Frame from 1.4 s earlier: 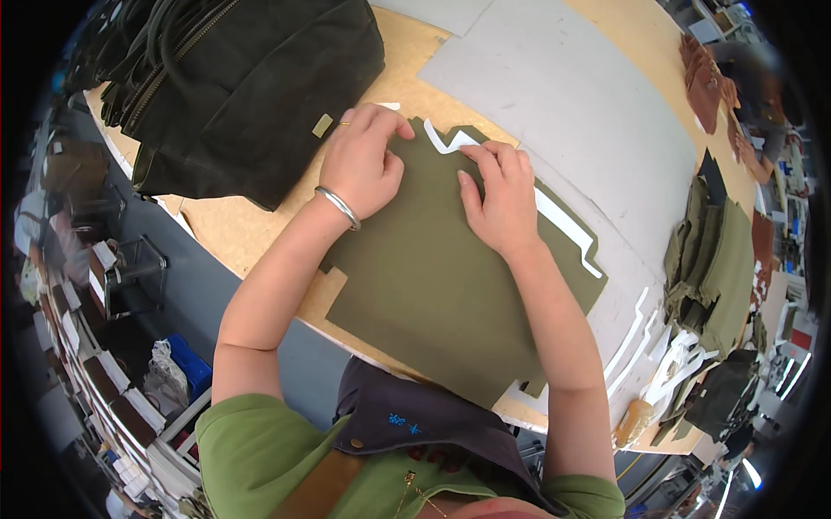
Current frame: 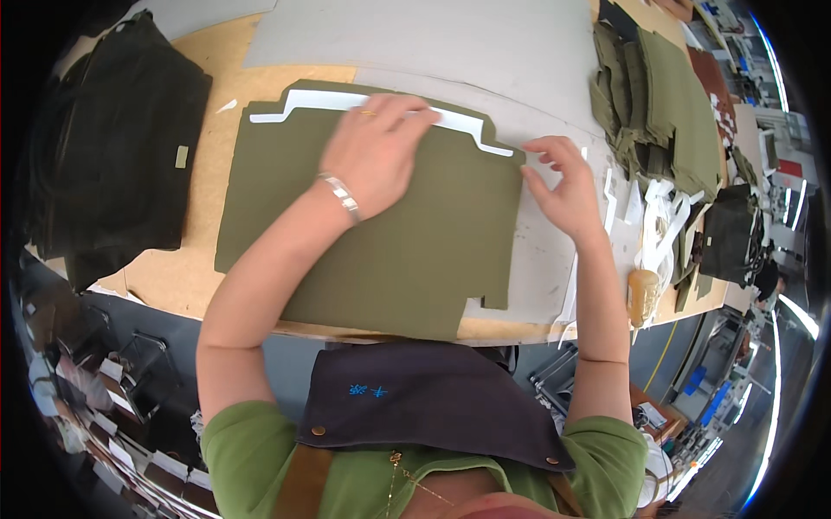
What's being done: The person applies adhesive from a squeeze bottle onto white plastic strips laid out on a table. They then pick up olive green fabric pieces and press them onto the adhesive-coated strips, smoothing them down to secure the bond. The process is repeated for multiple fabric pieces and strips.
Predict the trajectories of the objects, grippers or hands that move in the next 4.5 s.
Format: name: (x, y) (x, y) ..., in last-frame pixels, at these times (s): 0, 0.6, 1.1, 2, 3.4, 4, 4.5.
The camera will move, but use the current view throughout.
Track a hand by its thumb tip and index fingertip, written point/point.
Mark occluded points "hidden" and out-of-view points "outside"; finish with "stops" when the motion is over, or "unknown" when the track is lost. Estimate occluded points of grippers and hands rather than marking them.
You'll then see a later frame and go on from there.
olive green fabric piece: (383, 227) (382, 222) (382, 222) (382, 222) (351, 265) (381, 271) (386, 282)
left hand: (398, 141)/(426, 115) (438, 157)/(476, 149) (441, 159)/(477, 152) (344, 153)/(331, 99) (204, 278)/(192, 268) (351, 296)/(369, 256) (315, 296)/(353, 270)
right hand: (530, 168)/(530, 147) (509, 166)/(504, 159) (529, 174)/(517, 159) (433, 171)/(451, 116) (467, 271)/(443, 260) (443, 307)/(441, 302) (448, 366)/(450, 359)

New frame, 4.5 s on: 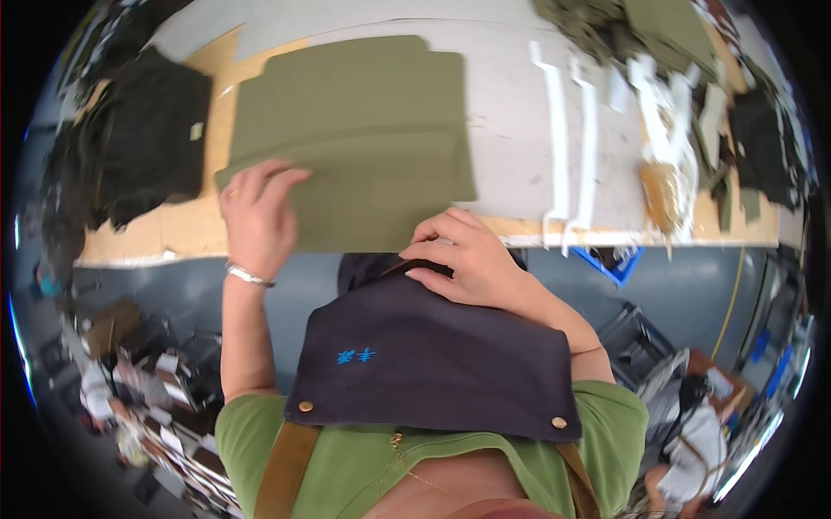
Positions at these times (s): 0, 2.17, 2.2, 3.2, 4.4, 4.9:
olive green fabric piece: (357, 195) (343, 206) stops
white plastic strip: (558, 143) (361, 87) (361, 82) (371, 69) (371, 68) (356, 67)
left hand: (288, 205)/(313, 176) (275, 106)/(269, 104) (275, 101)/(269, 101) (290, 76)/(283, 75) (289, 75)/(280, 80) (294, 74)/(285, 75)
right hand: (423, 270)/(417, 256) (421, 79)/(430, 78) (418, 74)/(428, 75) (420, 59)/(439, 61) (436, 56)/(446, 53) (366, 60)/(366, 26)

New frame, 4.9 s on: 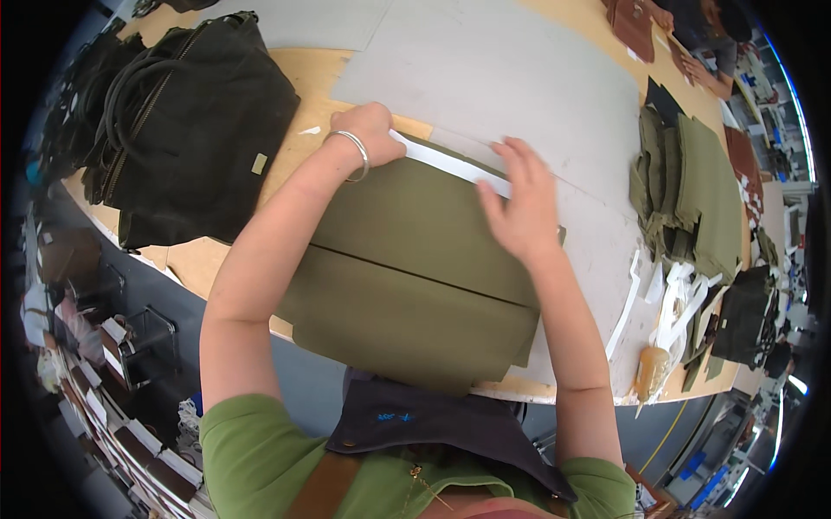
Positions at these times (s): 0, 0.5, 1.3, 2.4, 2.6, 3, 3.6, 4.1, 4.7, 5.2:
olive green fabric piece: (422, 221) (422, 221) (422, 221) (422, 221) (422, 221) (422, 221) (422, 221) (427, 215) (432, 317) (413, 326)
white plastic strip: (448, 163) (439, 159) (470, 174) (430, 155) (455, 168) (458, 167) (464, 170) (451, 163) hidden hidden
white plastic strip: (626, 309) (626, 309) (626, 309) (626, 309) (626, 309) (626, 309) (626, 309) (626, 309) (626, 309) (608, 318)
left hand: (393, 149)/(379, 140) (389, 145)/(376, 123) (350, 188)/(350, 173) (349, 186)/(354, 153) (382, 193)/(405, 152) (488, 228)/(523, 216) (441, 208)/(448, 156) (326, 176)/(324, 173) (475, 288)/(497, 276) (585, 349)/(588, 346)
right hand: (481, 186)/(498, 149) (437, 203)/(453, 151) (394, 170)/(388, 150) (428, 158)/(415, 135) (565, 195)/(559, 176) (570, 246)/(565, 230) (496, 236)/(517, 194) (535, 214)/(547, 183) (440, 409)/(437, 402) (602, 413)/(613, 406)

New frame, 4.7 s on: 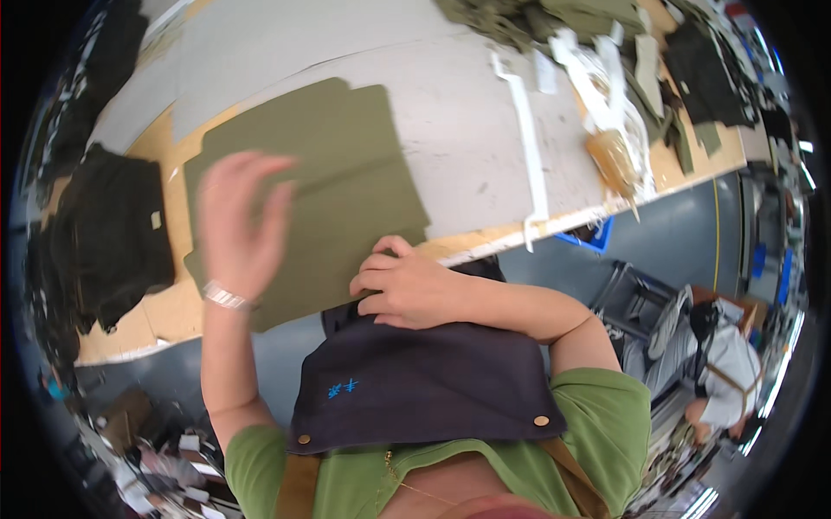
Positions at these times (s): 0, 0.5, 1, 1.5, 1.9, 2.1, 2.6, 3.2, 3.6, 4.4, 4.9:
olive green fabric piece: (325, 240) (312, 259) stops
white plastic strip: (530, 145) (519, 136) (456, 195) (307, 142) (269, 153) (271, 131) (285, 114) (286, 115) (287, 115) (278, 116) (249, 126)
left hand: (280, 187)/(282, 164) (520, 181)/(523, 177) (421, 219)/(424, 152) (273, 174)/(262, 138) (222, 178)/(225, 177) (222, 164)/(222, 167) (233, 139)/(224, 140) (234, 139)/(227, 139) (238, 139)/(225, 142) (239, 140)/(226, 142) (207, 155)/(192, 145)
right hand: (378, 318)/(367, 312) (581, 234)/(587, 219) (474, 132)/(444, 98) (370, 123)/(326, 86) (339, 125)/(340, 119) (335, 111)/(340, 110) (343, 99)/(360, 94) (344, 102)/(359, 98) (366, 82)/(362, 76) (321, 92)/(320, 73) (269, 146)/(256, 111)

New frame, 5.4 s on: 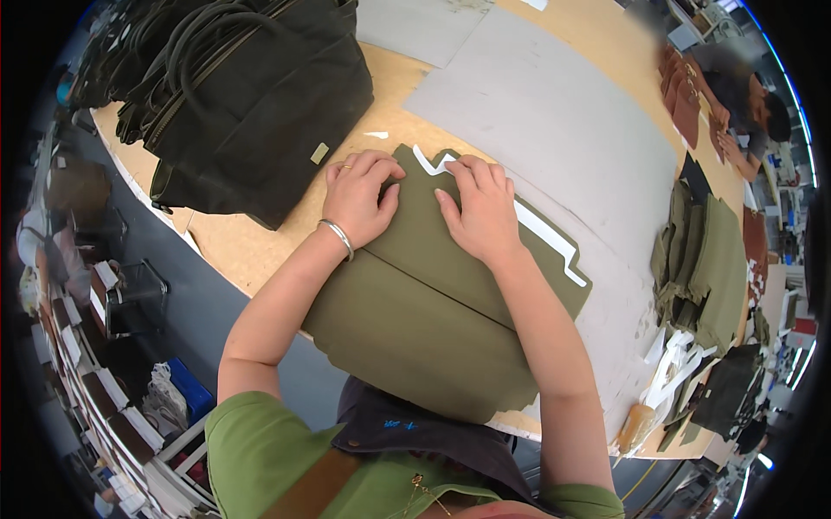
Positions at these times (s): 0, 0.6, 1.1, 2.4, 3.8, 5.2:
white plastic strip: (522, 215) (512, 208) (502, 201) (502, 200) (510, 205) (508, 205)
left hand: (391, 189)/(397, 179) (394, 189)/(399, 176) (393, 189)/(415, 169) (394, 186)/(408, 173) (531, 273)/(561, 267) (530, 277)/(560, 271)
right hand: (443, 196)/(451, 167) (429, 192)/(430, 159) (458, 210)/(460, 182) (431, 190)/(430, 165) (572, 298)/(575, 284) (573, 295)/(575, 285)

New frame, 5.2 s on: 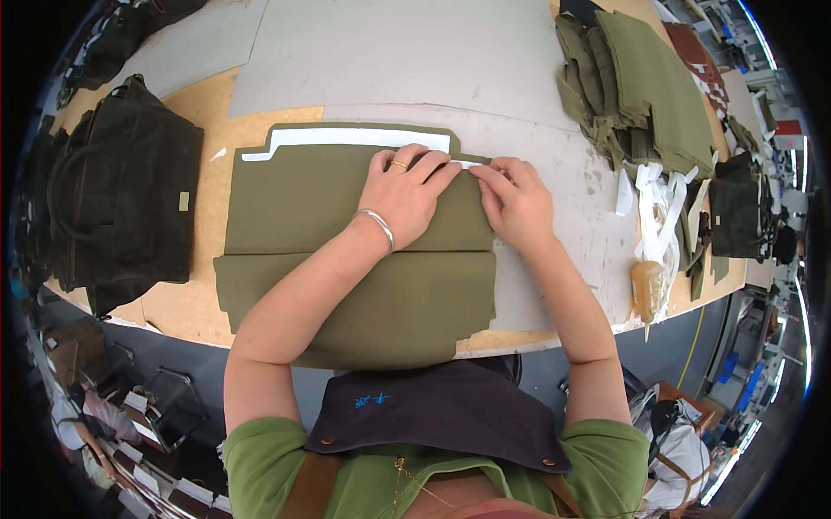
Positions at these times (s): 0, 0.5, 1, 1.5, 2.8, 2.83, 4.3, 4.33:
olive green fabric piece: (351, 195) (351, 195) (351, 219) (366, 266) (378, 276) (380, 272) (352, 287) (352, 287)
white plastic strip: (364, 136) (348, 134) (350, 193) hidden hidden hidden hidden hidden
white plastic strip: hidden hidden hidden hidden (635, 214) (635, 214) (510, 246) (512, 247)
left hand: (428, 190)/(455, 167) (255, 188)/(251, 177) (246, 270)/(238, 265) (317, 268)/(337, 225) (364, 315)/(374, 298) (364, 315)/(374, 297) (513, 236)/(529, 217) (514, 237)/(530, 218)
right hand: (487, 184)/(481, 173) (407, 179)/(412, 130) (425, 172)/(410, 140) (436, 300)/(423, 300) (657, 245)/(665, 237) (652, 244)/(662, 235) (631, 242)/(635, 234) (654, 237)/(658, 229)

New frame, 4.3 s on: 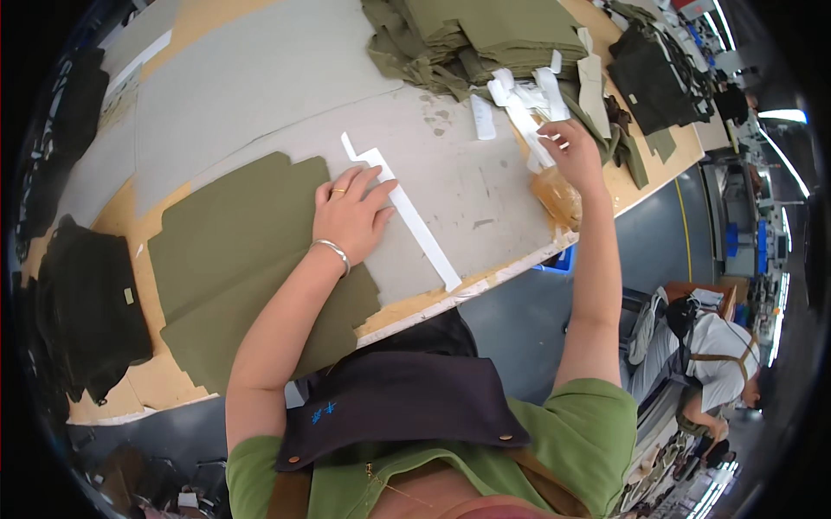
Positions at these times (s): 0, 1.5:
left hand: (384, 212)/(391, 188) (392, 186)/(398, 152)

